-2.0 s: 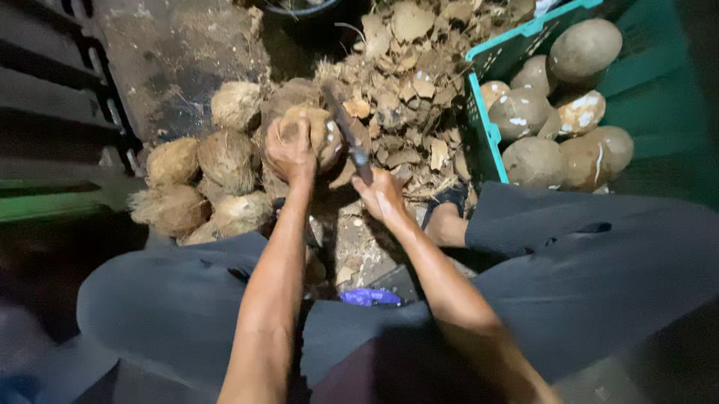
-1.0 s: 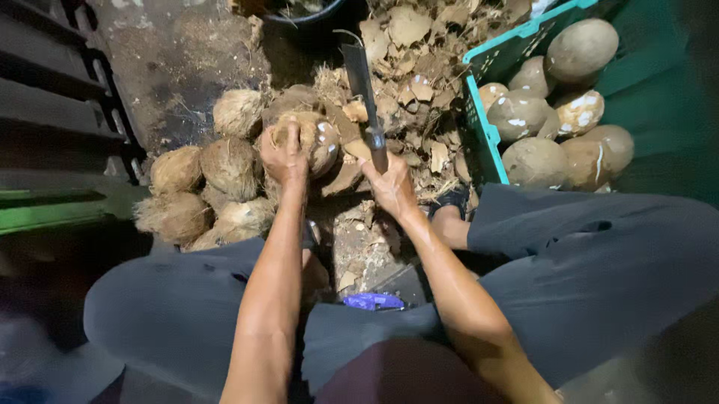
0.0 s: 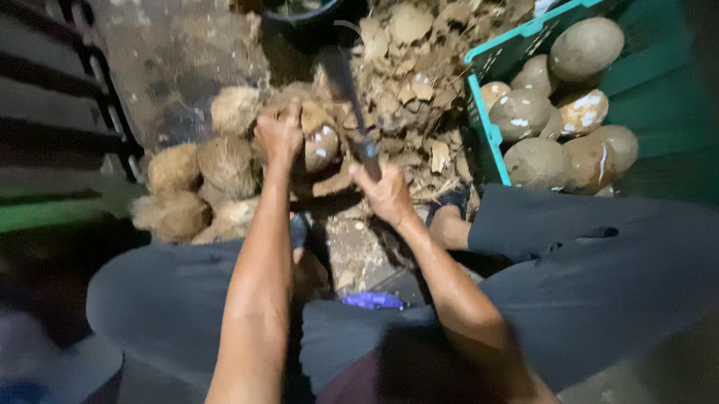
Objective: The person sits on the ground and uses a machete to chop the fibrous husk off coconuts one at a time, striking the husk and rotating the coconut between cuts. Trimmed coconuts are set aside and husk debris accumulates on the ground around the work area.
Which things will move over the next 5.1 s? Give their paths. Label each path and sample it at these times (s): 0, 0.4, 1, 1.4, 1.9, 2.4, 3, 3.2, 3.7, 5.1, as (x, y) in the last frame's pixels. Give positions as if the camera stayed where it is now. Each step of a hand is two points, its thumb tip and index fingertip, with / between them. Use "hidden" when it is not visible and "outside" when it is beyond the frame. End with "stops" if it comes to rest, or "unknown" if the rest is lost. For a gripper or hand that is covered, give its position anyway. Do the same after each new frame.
machete: (357, 126) (355, 138) (375, 117) (356, 136) (358, 144) (346, 155) (360, 134) (374, 113) (359, 137) (350, 127)
left hand: (296, 98)/(279, 104) (299, 100)/(282, 103) (301, 103)/(285, 109) (301, 107)/(287, 108) (300, 108)/(288, 110) (278, 121)/(276, 116) (307, 114)/(283, 114) (306, 114)/(282, 113) (277, 120)/(268, 118) (306, 132)/(275, 128)
right hand: (354, 168)/(369, 186) (350, 173)/(366, 190) (362, 165)/(368, 183) (353, 180)/(369, 192) (355, 182)/(365, 191) (348, 190)/(365, 196) (357, 174)/(366, 185) (363, 167)/(372, 184) (352, 176)/(359, 185) (355, 176)/(357, 173)

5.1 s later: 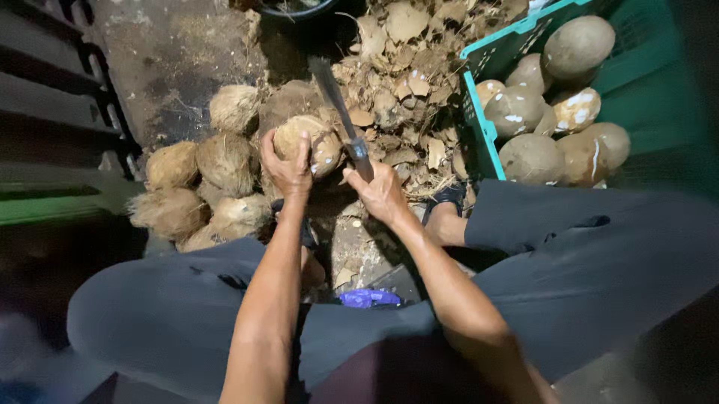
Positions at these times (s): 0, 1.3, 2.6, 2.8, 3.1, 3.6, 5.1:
machete: (347, 128) (368, 108) (388, 96) (402, 90) (407, 95) (390, 112) (392, 97)
trimmed coconut with white patches: (306, 147) (301, 143) outside outside outside outside outside
left hand: (303, 133)/(273, 129) (302, 128)/(275, 124) outside (34, 382)/outside (42, 387)/outside (60, 378)/outside (229, 281)/(188, 294)
right hand: (352, 176)/(354, 173) (364, 160)/(376, 172) (402, 130)/(416, 127) (416, 128)/(435, 121) (418, 132)/(432, 128) (402, 147)/(418, 142) (431, 163)/(427, 153)

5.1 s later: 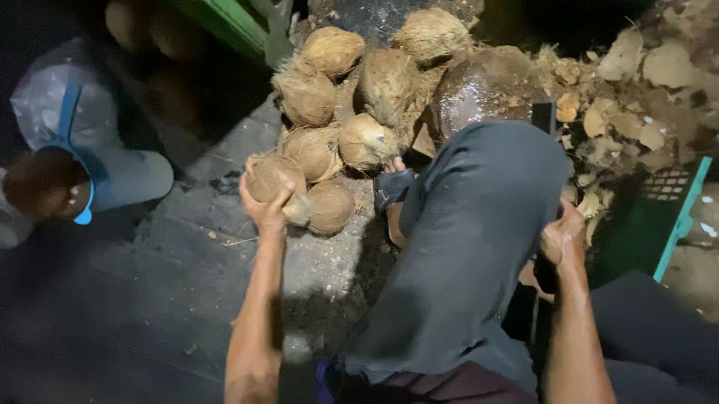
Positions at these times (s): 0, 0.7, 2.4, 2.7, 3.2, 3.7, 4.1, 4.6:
machete: (545, 123) (613, 148) (606, 171) (486, 156) (492, 153) (556, 132) (510, 152) (506, 154)
brown fibrous coconut: (276, 183) outside hidden (465, 20) (469, 98) (462, 116) (461, 127) (452, 119)
left hand: (291, 184)/(246, 169) outside unknown
right hand: (533, 207)/(534, 196) (547, 170)/(552, 174) (535, 188)/(552, 189) (469, 187)/(493, 176) (464, 192)/(475, 181) (508, 182)/(504, 184) (484, 192)/(484, 206) (485, 188)/(486, 203)

